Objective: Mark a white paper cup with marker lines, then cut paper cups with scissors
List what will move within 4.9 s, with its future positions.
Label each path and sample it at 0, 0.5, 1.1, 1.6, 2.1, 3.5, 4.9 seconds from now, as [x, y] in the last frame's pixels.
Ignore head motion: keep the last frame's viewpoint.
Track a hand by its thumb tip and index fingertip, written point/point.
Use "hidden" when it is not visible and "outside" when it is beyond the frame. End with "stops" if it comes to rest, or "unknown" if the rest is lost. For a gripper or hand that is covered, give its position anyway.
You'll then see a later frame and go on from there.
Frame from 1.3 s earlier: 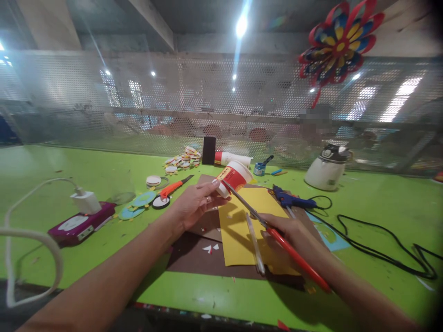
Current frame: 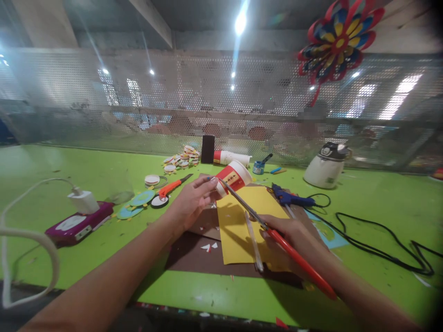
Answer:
left hand: [221, 180]/[219, 179] [224, 183]/[218, 183] [227, 186]/[220, 182] [221, 183]/[217, 180] [221, 184]/[221, 180] [224, 189]/[217, 179] [229, 190]/[219, 181]

